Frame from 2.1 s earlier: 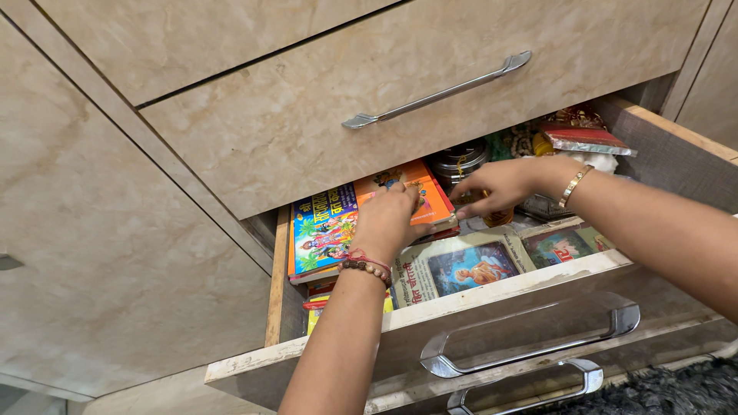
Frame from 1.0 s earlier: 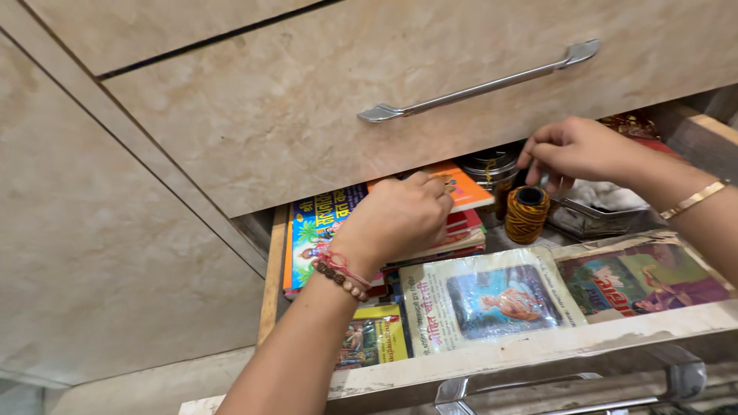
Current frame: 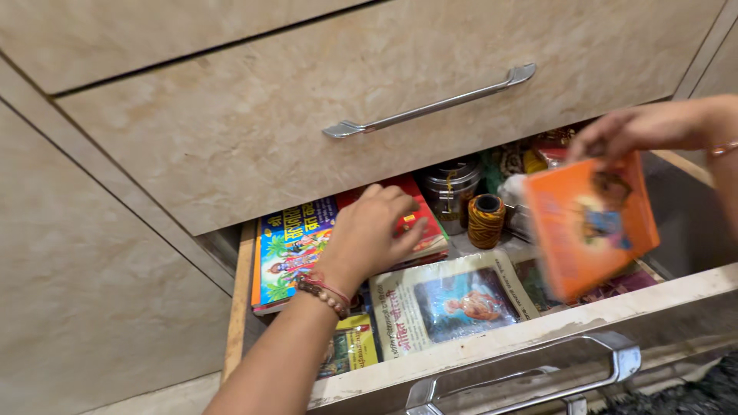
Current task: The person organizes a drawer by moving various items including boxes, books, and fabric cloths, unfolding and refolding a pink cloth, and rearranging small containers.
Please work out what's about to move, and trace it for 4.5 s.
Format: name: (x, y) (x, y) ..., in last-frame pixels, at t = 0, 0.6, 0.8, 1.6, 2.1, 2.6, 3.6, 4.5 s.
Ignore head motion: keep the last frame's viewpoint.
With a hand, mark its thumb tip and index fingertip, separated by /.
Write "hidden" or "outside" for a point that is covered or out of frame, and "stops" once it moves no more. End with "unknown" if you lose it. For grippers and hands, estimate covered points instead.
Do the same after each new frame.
orange book: (592, 224) (611, 268) (601, 267) stops
red book with yellow lettering: (404, 217) (404, 217) (404, 217) (403, 222) (408, 219) (403, 215) (398, 216) (447, 217)
left hand: (426, 227)/(414, 215) (414, 261)/(405, 215) (406, 270)/(402, 217) (394, 270)/(396, 241) (407, 224)/(399, 214) (403, 266)/(395, 231) (387, 244)/(393, 203) (489, 261)/(521, 236)
right hand: (600, 176)/(575, 173) (580, 248)/(576, 243) (571, 244)/(572, 231) (514, 234)/(530, 230) (498, 203)/(516, 220) (499, 210)/(520, 222) (504, 212)/(526, 221) (470, 194)/(468, 229)

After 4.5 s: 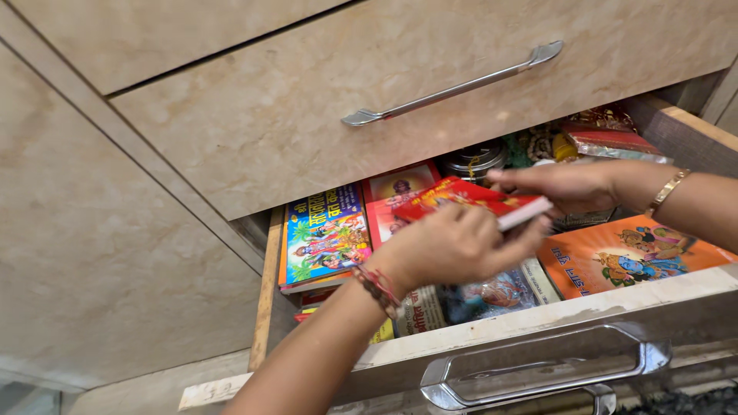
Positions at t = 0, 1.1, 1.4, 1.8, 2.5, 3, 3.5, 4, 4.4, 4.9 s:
red book with yellow lettering: (467, 204) (643, 232) (643, 232) (643, 232) (643, 232) (643, 232) (643, 232) (643, 232) (643, 232) hidden
beige drawer of prayer books and cotton: (484, 309) (484, 309) (484, 309) (484, 309) (484, 309) (484, 309) (484, 309) (484, 309) (484, 309) (524, 299)
beige drawer of matchboxes and diaries: hidden (532, 401) (532, 401) (532, 401) (532, 401) (532, 401) (532, 401) (532, 401) (503, 410) outside
left hand: (508, 247)/(541, 221) (477, 269)/(496, 228) (499, 205)/(510, 157) outside outside outside outside outside/(549, 399) outside outside
right hand: (491, 182)/(489, 217) (583, 238)/(568, 232) (681, 187)/(656, 155) outside outside outside outside (678, 396)/(633, 346) (649, 360)/(614, 325) (559, 323)/(594, 282)

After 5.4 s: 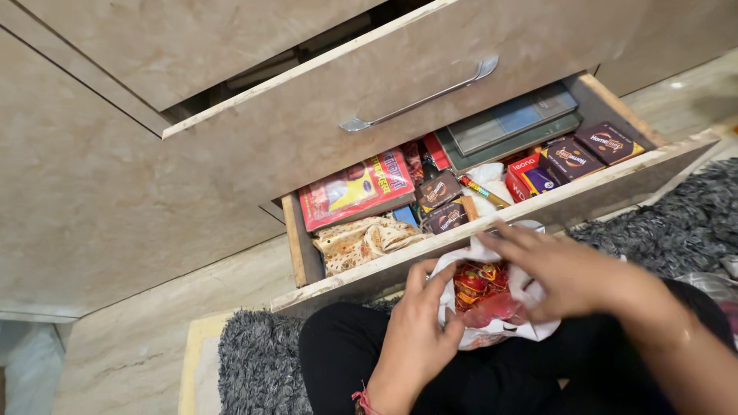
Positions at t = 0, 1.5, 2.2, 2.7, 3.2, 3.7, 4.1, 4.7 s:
white and orange plastic bag: (494, 290) (518, 302) (518, 308) (518, 308) (497, 305) (493, 312) (479, 325) (503, 138)
beige drawer of prayer books and cotton: (409, 81) (409, 81) (427, 114) (401, 83) stops
left hand: (453, 316)/(453, 265) (460, 264)/(409, 206) (441, 209)/(373, 153) (397, 163)/(351, 99) (409, 263)/(421, 208) (459, 288)/(460, 307) (462, 296)/(469, 310) (492, 212)/(463, 153)
right hand: (519, 303)/(483, 221) (545, 317)/(539, 264) (444, 211)/(438, 135) (491, 298)/(454, 242) (563, 298)/(525, 269) (506, 298)/(506, 250) (501, 349)/(476, 294) (512, 145)/(530, 134)

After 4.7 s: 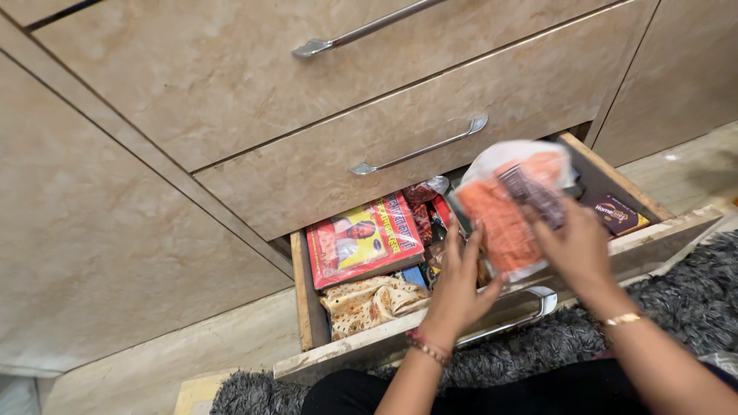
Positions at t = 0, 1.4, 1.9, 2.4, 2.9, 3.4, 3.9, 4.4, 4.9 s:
white and orange plastic bag: (515, 207) (498, 236) (495, 237) (495, 248) (507, 246) (507, 255) (497, 247) (489, 239) (486, 229)
left hand: (508, 280)/(477, 220) (479, 262)/(482, 220) (490, 262)/(474, 201) (482, 265)/(472, 221) (505, 255)/(473, 222) (503, 244)/(478, 237) (492, 246)/(478, 218) (465, 243)/(462, 234) (657, 240)/(683, 208)
right hand: (524, 213)/(541, 202) (495, 234)/(508, 216) (508, 249)/(510, 247) (489, 257)/(496, 251) (523, 196)/(512, 218) (531, 184)/(527, 197) (500, 253)/(505, 214) (483, 256)/(495, 219) (634, 247)/(667, 206)

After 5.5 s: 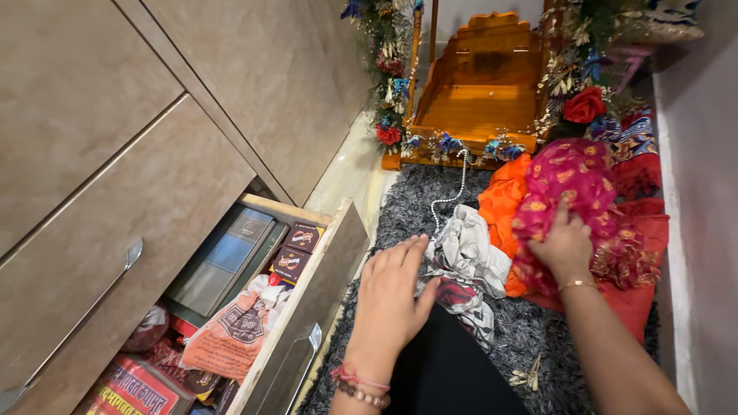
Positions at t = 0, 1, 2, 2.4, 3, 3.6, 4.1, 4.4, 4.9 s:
beige drawer of prayer books and cotton: (92, 294) (92, 294) (92, 294) (92, 294) (92, 294) (92, 294) (92, 294) (82, 331) (66, 350)
pink cloth with gold pattern: (571, 202) (237, 366) (267, 390) (193, 398) outside (346, 384) (300, 414) stops
orange cloth: (505, 202) (445, 254) (436, 249) stops
small red cloth pouch: hidden (537, 260) (537, 260) hidden hidden (570, 219) (488, 143) (277, 225) (212, 190)
left hand: (435, 280)/(421, 235) (286, 369)/(320, 348) (289, 371)/(280, 355) outside/(181, 390) outside outside/(339, 397) (154, 337)/(98, 333) (133, 353)/(58, 358) (138, 373)/(93, 394)
right hand: (529, 238)/(565, 202) outside/(279, 395) (344, 382)/(302, 364) (308, 405)/(295, 287) (324, 381)/(324, 324) (527, 231)/(546, 206) (498, 197)/(509, 177) (309, 255)/(304, 225) (210, 242)/(223, 216)

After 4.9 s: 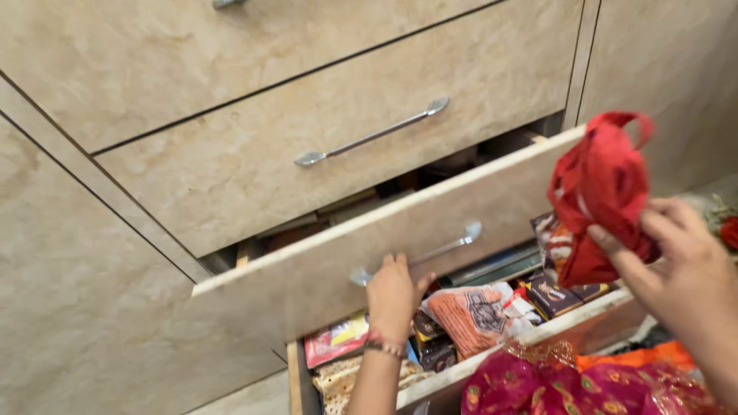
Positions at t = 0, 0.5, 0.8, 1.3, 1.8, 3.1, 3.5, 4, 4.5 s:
beige drawer of prayer books and cotton: (404, 231) (417, 275) (422, 286) (430, 290) stops
small red cloth pouch: (600, 196) (539, 92) (466, 109) (466, 182) (464, 176) (448, 187) (466, 169) stops
left hand: (434, 278)/(405, 268) (479, 273)/(445, 279) (485, 283)/(452, 285) (438, 265)/(429, 252) (455, 266)/(445, 249) (455, 277)/(443, 261) (459, 262)/(454, 242) (626, 257)/(629, 214) outside
right hand: (601, 237)/(625, 225) (548, 135)/(566, 71) (507, 142)/(485, 117) (490, 192)/(472, 188) (480, 176)/(470, 166) (456, 196)/(445, 181) (492, 196)/(475, 184) (601, 244)/(619, 200) outside

